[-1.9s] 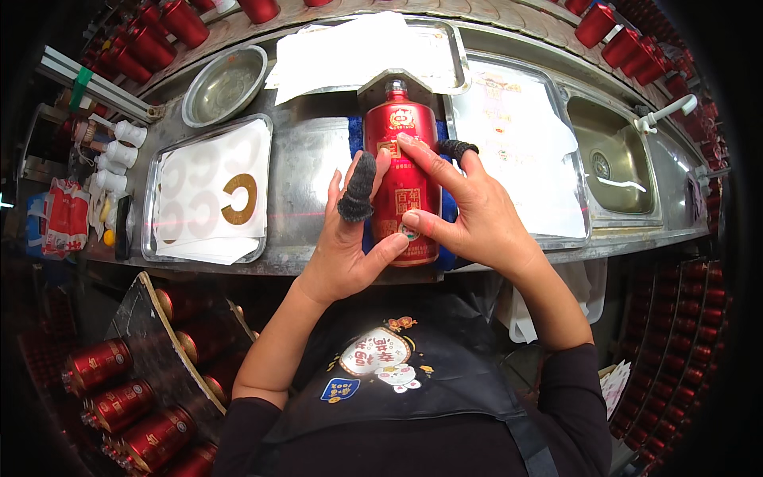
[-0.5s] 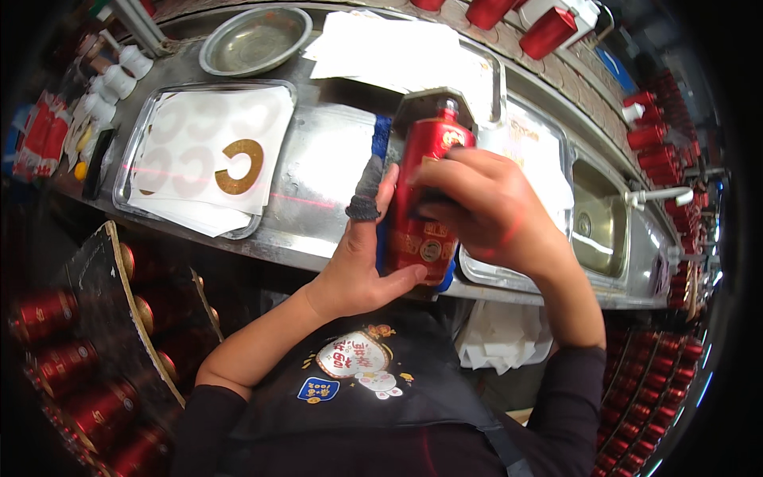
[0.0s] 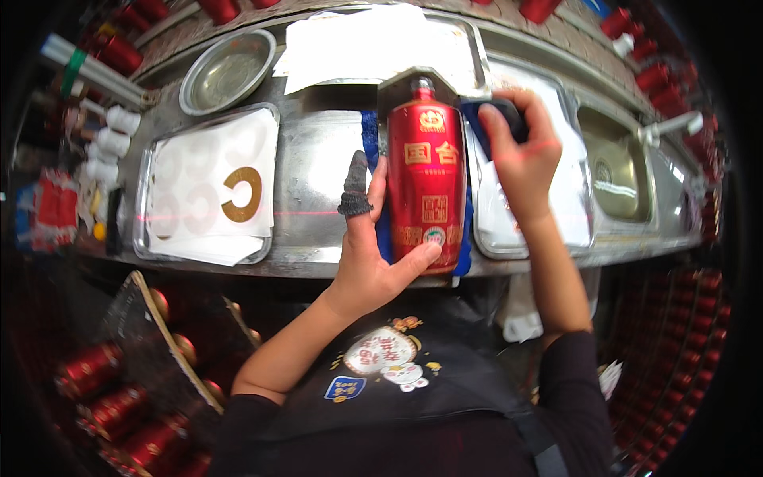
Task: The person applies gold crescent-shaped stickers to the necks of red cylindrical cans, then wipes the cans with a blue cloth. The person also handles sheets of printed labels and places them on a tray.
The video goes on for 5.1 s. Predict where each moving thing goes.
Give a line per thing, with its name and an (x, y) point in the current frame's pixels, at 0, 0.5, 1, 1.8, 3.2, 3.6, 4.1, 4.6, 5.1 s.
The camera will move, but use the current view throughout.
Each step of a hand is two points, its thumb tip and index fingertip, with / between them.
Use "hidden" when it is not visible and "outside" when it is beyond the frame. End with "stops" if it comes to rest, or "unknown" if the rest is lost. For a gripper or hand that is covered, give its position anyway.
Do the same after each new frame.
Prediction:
small blue wiping pad: (491, 124) (434, 265) (434, 272) (464, 259) (479, 240) (492, 220) (428, 269) (458, 248) (388, 263)
left hand: (436, 247)/(383, 163) (387, 239)/(348, 170) (387, 241)/(363, 177) (399, 250)/(365, 180) (430, 268)/(385, 171) (431, 260)/(381, 171) (434, 259)/(404, 182) (419, 255)/(403, 215) (407, 248)/(325, 195)
right hand: (487, 119)/(498, 104) (437, 282)/(449, 284) (443, 288)/(441, 287) (464, 241)/(478, 233) (484, 222)/(494, 216) (494, 204)/(503, 199) (418, 272)/(420, 258) (441, 243)/(454, 233) (396, 287)/(366, 281)

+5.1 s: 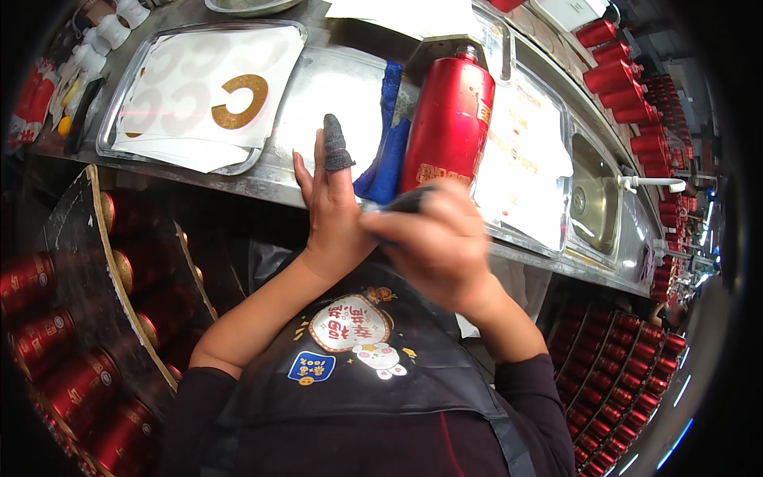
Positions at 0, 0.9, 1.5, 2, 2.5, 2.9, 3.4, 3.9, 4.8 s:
red bottle with gold printed labels: (448, 134) (426, 138) (430, 142) (418, 135) (421, 131) (428, 130) (441, 125) (432, 137) (451, 123)
small blue wiping pad: (399, 205) (497, 72) (450, 221) (463, 203) (486, 210) (472, 198) (443, 201) (521, 114) hidden
left hand: (405, 203)/(339, 122) (441, 228)/(423, 126) (418, 229)/(404, 128) (410, 218)/(398, 124) (400, 225)/(381, 197) (429, 204)/(420, 131) (431, 204)/(454, 139) (425, 217)/(403, 112) (479, 39)/(445, 40)
right hand: (395, 237)/(376, 217) (492, 79)/(500, 78) (453, 206)/(461, 199) (460, 209)/(467, 208) (488, 201)/(492, 205) (465, 194)/(481, 192) (448, 221)/(448, 210) (519, 96)/(525, 107) (435, 202)/(480, 145)

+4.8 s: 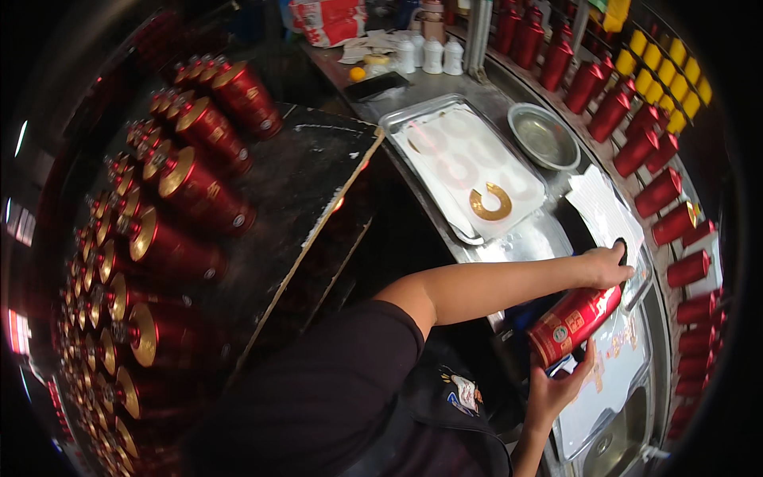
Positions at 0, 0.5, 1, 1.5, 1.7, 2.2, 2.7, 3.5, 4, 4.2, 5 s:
red bottle with gold printed labels: (576, 320) (411, 305) (215, 290) (209, 283) (207, 282) hidden hidden hidden hidden hidden hidden
plain red bottle: hidden hidden hidden hidden hidden (612, 104) (596, 117) (563, 162) (584, 209) (564, 230) (557, 233)
left hand: (629, 270)/(611, 260) (362, 249)/(361, 234) (159, 221)/(149, 231) (147, 237)/(135, 244) (112, 216)/(101, 221) (609, 106)/(588, 89) (603, 84)/(593, 83) (560, 106)/(563, 119) (609, 202)/(605, 172) (510, 145)/(509, 138) (424, 106)/(427, 100)
right hand: (535, 358)/(587, 338) (508, 340)/(509, 291) (522, 324)/(534, 265) (524, 328)/(537, 274) (522, 337)/(542, 281) (589, 380)/(617, 342) (576, 398)/(596, 385) (589, 260)/(608, 230) (548, 250)/(579, 224) (562, 271)/(591, 245) (592, 324)/(615, 306)

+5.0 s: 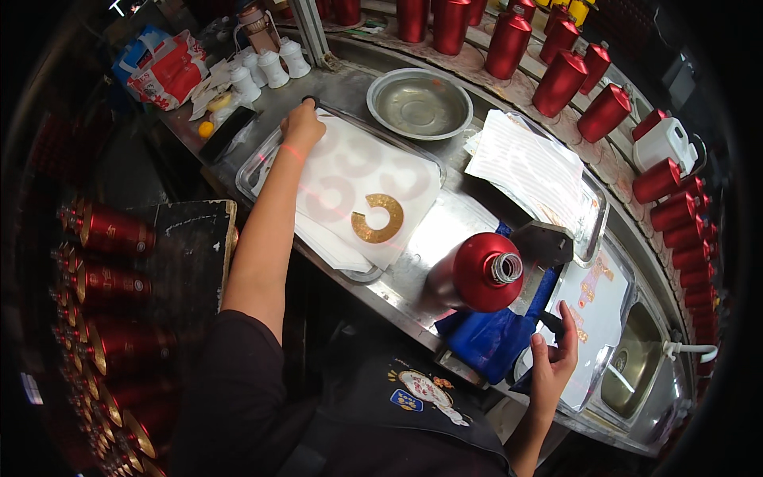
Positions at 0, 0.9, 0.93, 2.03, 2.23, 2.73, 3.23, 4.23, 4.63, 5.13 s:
small blue wiping pad: hidden hidden hidden (478, 160) (466, 150) (574, 130) (552, 350) (504, 445) (500, 435) (482, 392)
translucent white backing sheet: (361, 185) (361, 187) (361, 187) (325, 195) (329, 174) (495, 112) (624, 157) (514, 419) hidden hidden
gold crescent sticker: (378, 218) (378, 218) (378, 218) (371, 226) (366, 206) (491, 162) (580, 166) (402, 110) (579, 282) (499, 318)
left hand: (313, 123)/(314, 113) (313, 116)/(303, 97) (313, 116)/(303, 96) (350, 54)/(346, 43) (343, 12)/outside (453, 147)/(435, 114) (564, 145)/(543, 113) (376, 80)/(375, 69) (556, 259)/(557, 181) (470, 340)/(476, 299)
right hand: (534, 337)/(565, 305) (531, 332)/(561, 301) (531, 331)/(562, 301) (421, 141)/(411, 111) (411, 114)/(408, 113) (553, 59)/(538, 50) (705, 158)/(694, 147) (521, 440)/(517, 445) (538, 400)/(550, 377) (499, 355)/(503, 317)

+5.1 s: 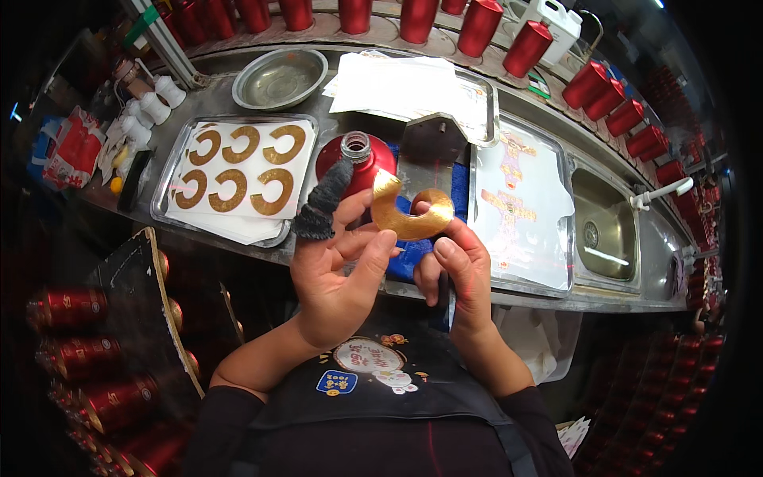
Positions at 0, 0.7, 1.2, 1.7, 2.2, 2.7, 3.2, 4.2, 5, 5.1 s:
gold crescent sticker: (411, 209) (382, 173) (377, 172) (376, 174) (374, 174) (374, 174) (378, 169) (382, 171) (366, 163) (363, 163)
left hand: (386, 238)/(365, 188) (344, 194)/(324, 187) (340, 183)/(315, 142) (344, 182)/(333, 145) (347, 188)/(333, 144) unknown
right hand: (434, 245)/(419, 209) (402, 191)/(418, 134) (390, 188)/(400, 157) (381, 190)/(394, 157) (387, 185)/(394, 154) (386, 182)/(392, 154) (385, 190)/(398, 152) (392, 186)/(404, 153) (387, 162)/(387, 150) (388, 157)/(386, 151)

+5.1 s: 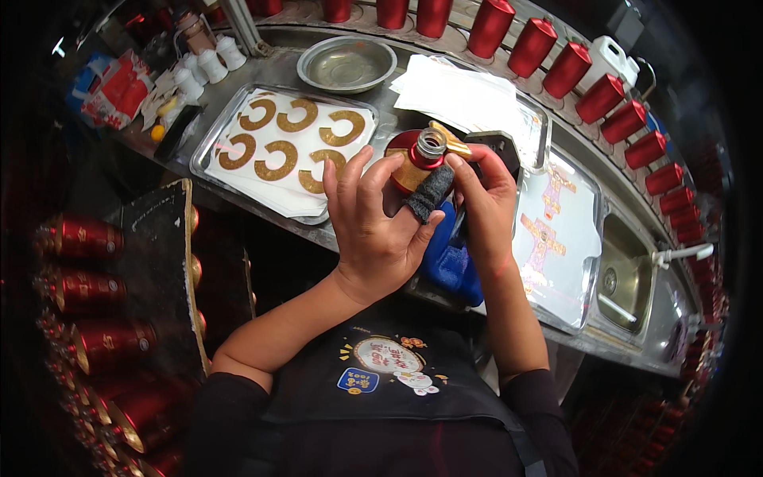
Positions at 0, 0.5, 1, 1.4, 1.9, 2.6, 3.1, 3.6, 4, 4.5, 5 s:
gold crescent sticker: (424, 160) (421, 165) (422, 166) (422, 164) (420, 164) (426, 163) (422, 166) (415, 174) (416, 171) (420, 169) (417, 176)
left hand: (436, 216)/(417, 203) (418, 217)/(403, 182) (427, 198)/(413, 153) (423, 193)/(412, 141) (425, 192)/(410, 143) (432, 228)/(432, 199) (434, 210)/(412, 139) (423, 213)/(411, 141) (410, 206)/(416, 129) (418, 174)/(419, 135) (424, 176)/(427, 136)
right hand: (449, 159)/(446, 154) (443, 169)/(440, 150) (438, 174)/(442, 147) (437, 174)/(440, 150) (430, 175)/(436, 147) (449, 160)/(447, 141) (443, 159)/(445, 130) (445, 179)/(455, 155) (436, 186)/(451, 156) (436, 177)/(446, 149) (445, 166)/(448, 147)

